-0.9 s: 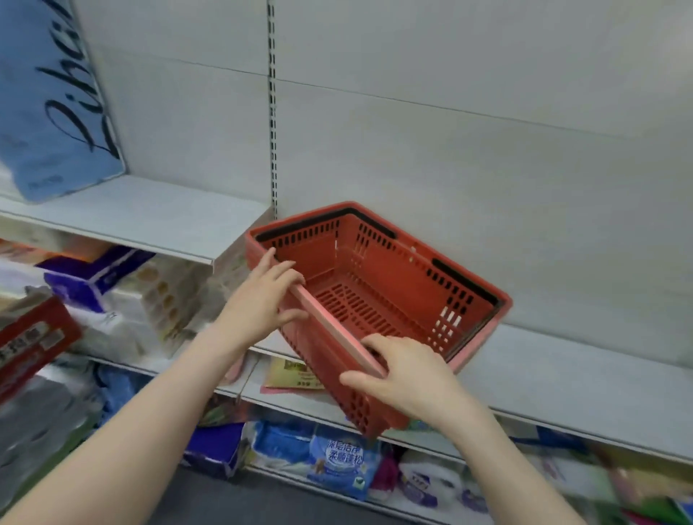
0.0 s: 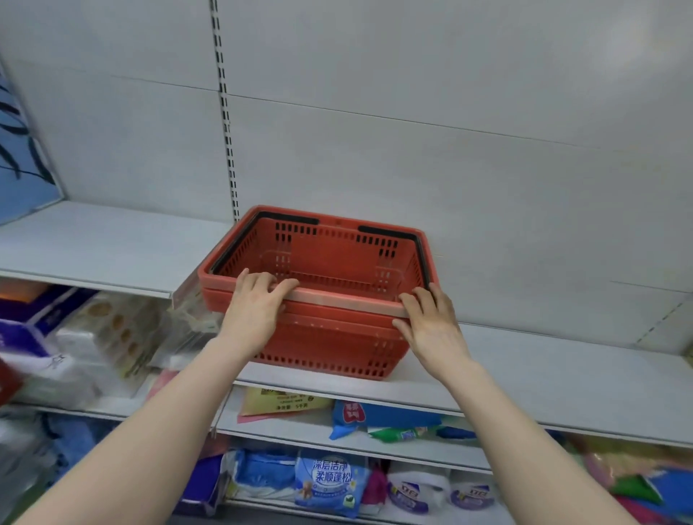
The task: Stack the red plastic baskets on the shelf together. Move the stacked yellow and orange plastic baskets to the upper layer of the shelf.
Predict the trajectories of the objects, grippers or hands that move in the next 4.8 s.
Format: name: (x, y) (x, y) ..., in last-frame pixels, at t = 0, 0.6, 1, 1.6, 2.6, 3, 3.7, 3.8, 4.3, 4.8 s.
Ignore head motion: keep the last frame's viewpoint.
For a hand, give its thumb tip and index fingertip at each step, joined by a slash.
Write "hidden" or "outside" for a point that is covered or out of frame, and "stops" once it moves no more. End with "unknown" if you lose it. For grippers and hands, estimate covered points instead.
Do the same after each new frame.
stacked red shopping baskets: (319, 292) (348, 303) stops
stack of orange and yellow baskets: hidden outside outside outside outside outside outside outside outside (638, 290)
left hand: (274, 308)/(288, 286) (335, 350)/(346, 330) (521, 456)/(527, 443) outside outside outside outside outside outside outside
right hand: (399, 322)/(410, 310) (461, 379)/(464, 355) outside/(666, 505) outside outside outside outside outside outside outside

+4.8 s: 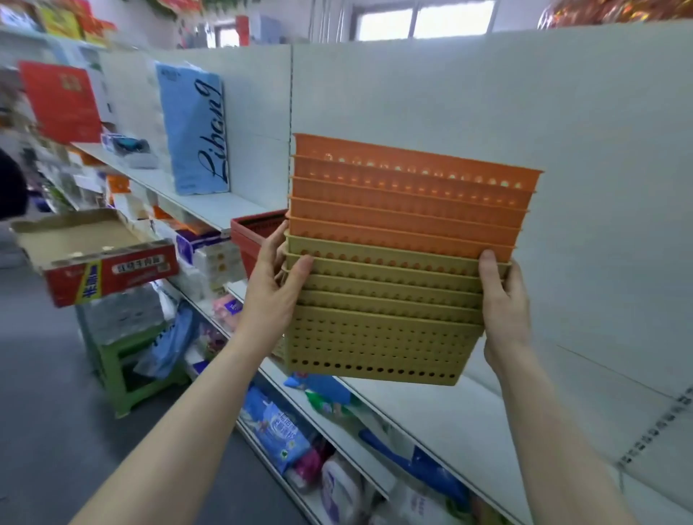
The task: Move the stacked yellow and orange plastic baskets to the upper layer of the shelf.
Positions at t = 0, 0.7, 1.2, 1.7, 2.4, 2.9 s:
stack of orange and yellow baskets: (395, 260) (298, 160) (245, 139) (239, 140) (241, 172) (253, 171)
left hand: (309, 256)/(293, 222) (231, 149)/(222, 133) (181, 125)/(177, 115) (182, 126)/(185, 126) (198, 167)/(199, 148) (218, 169)/(217, 151)
right hand: (489, 252)/(483, 246) (333, 136)/(345, 138) (263, 124)/(272, 126) (249, 132)/(262, 129) (228, 164)/(246, 160) (237, 161)/(255, 157)

